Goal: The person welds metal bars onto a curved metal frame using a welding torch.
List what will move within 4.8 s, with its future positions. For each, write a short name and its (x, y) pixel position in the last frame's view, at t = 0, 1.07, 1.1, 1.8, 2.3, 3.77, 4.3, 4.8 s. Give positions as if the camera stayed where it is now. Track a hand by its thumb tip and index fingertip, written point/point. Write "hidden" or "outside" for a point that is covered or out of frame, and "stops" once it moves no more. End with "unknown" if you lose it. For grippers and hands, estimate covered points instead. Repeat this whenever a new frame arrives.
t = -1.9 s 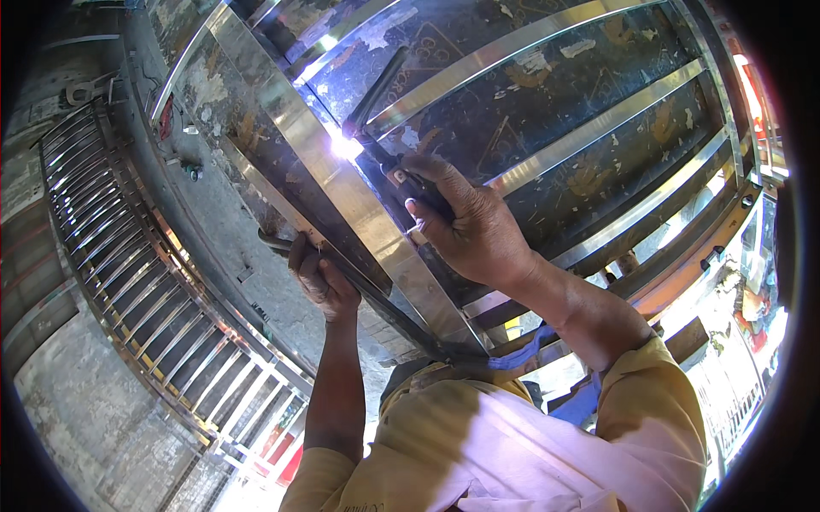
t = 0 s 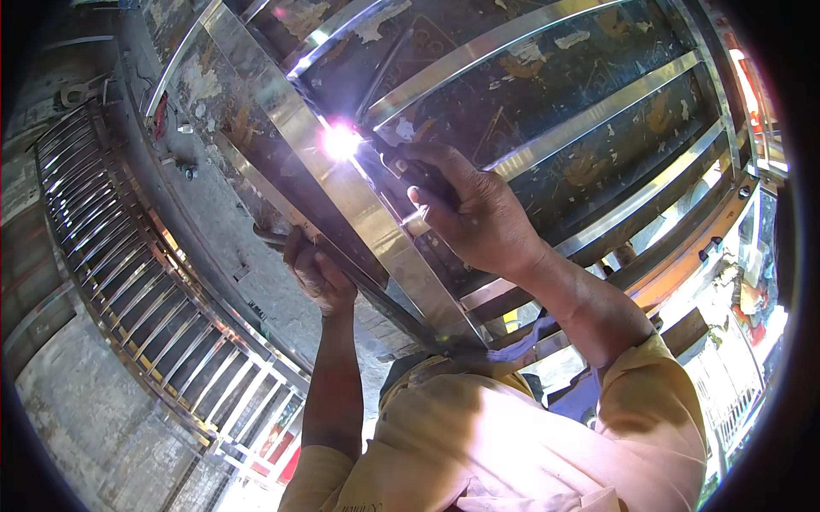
black TIG welding torch: (398, 165) (400, 171) (400, 170) (404, 172) (404, 172) (469, 257) (459, 267) (460, 266)
right hand: (420, 198)/(414, 153) (422, 202)/(413, 153) (421, 202)/(412, 155) (428, 202)/(417, 154) (428, 201)/(416, 155) (483, 292)/(493, 246) (471, 301)/(474, 257) (471, 299)/(474, 255)

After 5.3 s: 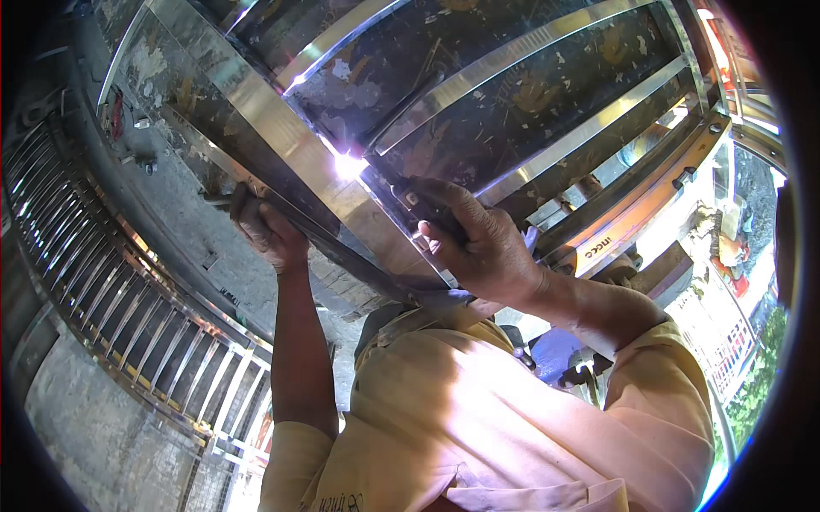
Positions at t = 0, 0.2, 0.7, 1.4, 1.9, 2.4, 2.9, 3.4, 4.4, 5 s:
right hand: (429, 234)/(425, 185) (431, 226)/(426, 177) (430, 226)/(423, 177) (431, 231)/(426, 184) (435, 232)/(428, 186) (436, 234)/(429, 180) (437, 237)/(427, 186) (438, 235)/(429, 185) (437, 234)/(430, 185) (442, 222)/(438, 169)

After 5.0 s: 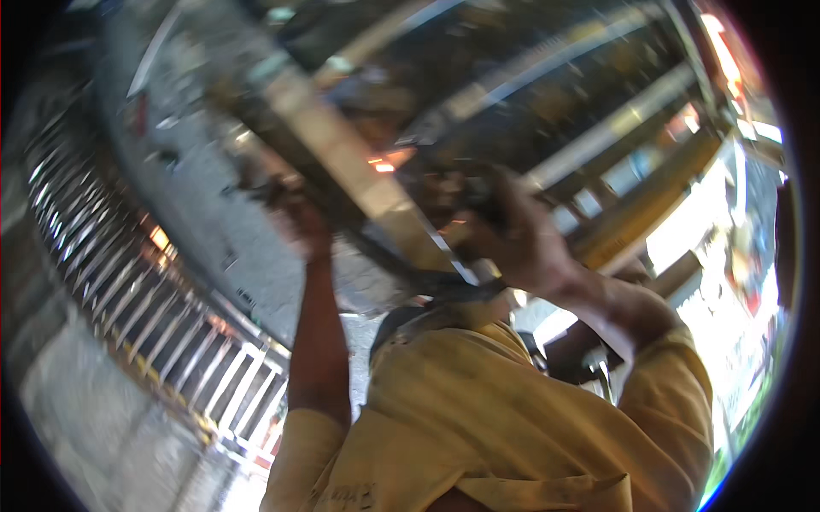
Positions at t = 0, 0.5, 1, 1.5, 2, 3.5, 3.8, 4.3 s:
black TIG welding torch: (451, 187) (505, 144) (622, 187) (511, 166) (460, 178) (452, 186) stops
thin metal filler rod: hidden (334, 151) (304, 196) hidden hidden hidden hidden hidden
left hand: (309, 192)/(299, 184) (339, 170)/(323, 161) (312, 214)/(304, 197) (407, 231)/(399, 224) (423, 201)/(414, 209) (423, 197)/(412, 200) (418, 197)/(408, 200) (423, 195)/(415, 202)
right hand: (471, 219)/(470, 173) (532, 186)/(544, 113) (628, 216)/(658, 161) (524, 202)/(539, 144) (474, 207)/(479, 157) (469, 211)/(461, 170) (473, 208)/(463, 166) (474, 208)/(466, 164)

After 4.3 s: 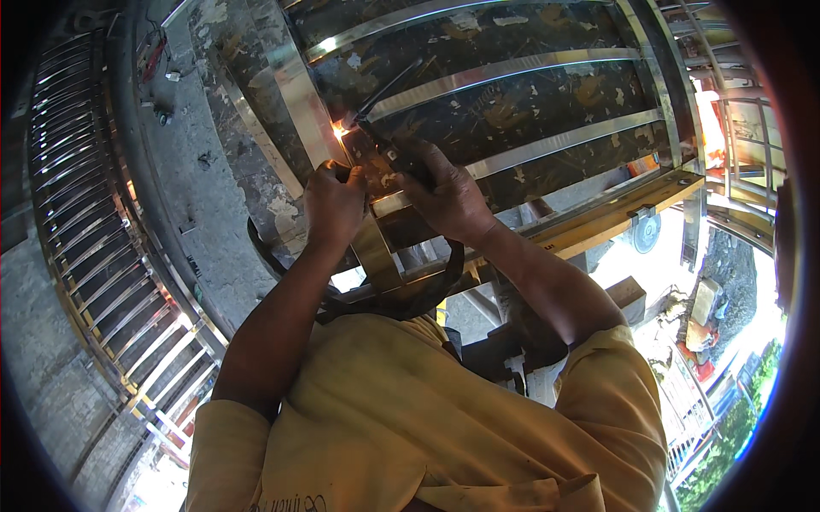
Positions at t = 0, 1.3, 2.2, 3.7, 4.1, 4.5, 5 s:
black TIG welding torch: (391, 155) (390, 153) (420, 229) (441, 220) (419, 325) (480, 267) (454, 249)
thin metal filler rod: hidden hidden (315, 240) (232, 158) (258, 132) (287, 106) (266, 107)
left hand: (363, 171)/(355, 179) (359, 169)/(350, 174) (311, 263)/(309, 258) (237, 175)/(234, 171) (253, 126)/(237, 123) (292, 125)/(281, 119) (247, 139)/(239, 129)
right hand: (403, 181)/(403, 139) (402, 181)/(403, 142) (432, 257)/(434, 215) (451, 259)/(472, 195) (416, 362)/(460, 320) (478, 281)/(500, 256) (443, 278)/(467, 250)

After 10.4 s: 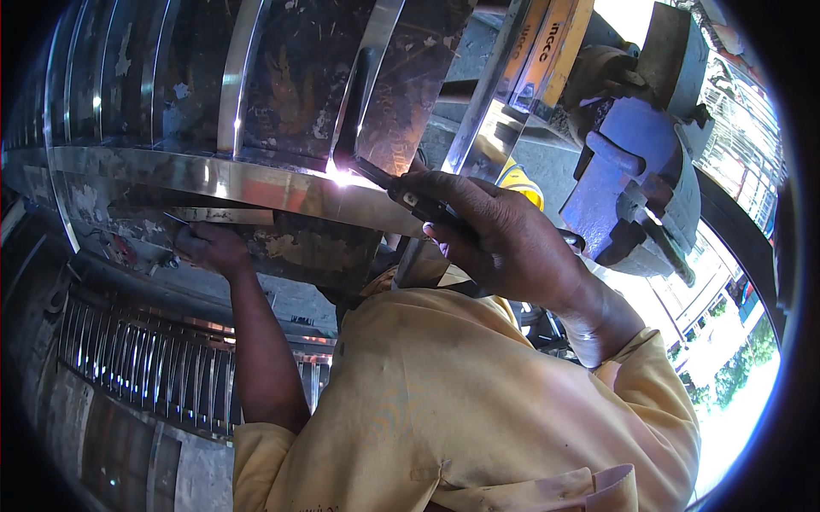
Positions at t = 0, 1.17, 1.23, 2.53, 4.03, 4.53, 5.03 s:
black TIG welding torch: (409, 198) (479, 234) (495, 258) (489, 246) (482, 247) stops
thin metal filler rod: (176, 219) (174, 209) (171, 208) (424, 193) stops
left hand: (195, 220)/(188, 222) (194, 212)/(189, 211) (190, 210)/(186, 208) (419, 220)/(415, 212) stops
right hand: (439, 232)/(414, 179) (491, 278)/(509, 220) (504, 296)/(529, 248) (491, 271)/(513, 239) (485, 269)/(495, 244) stops

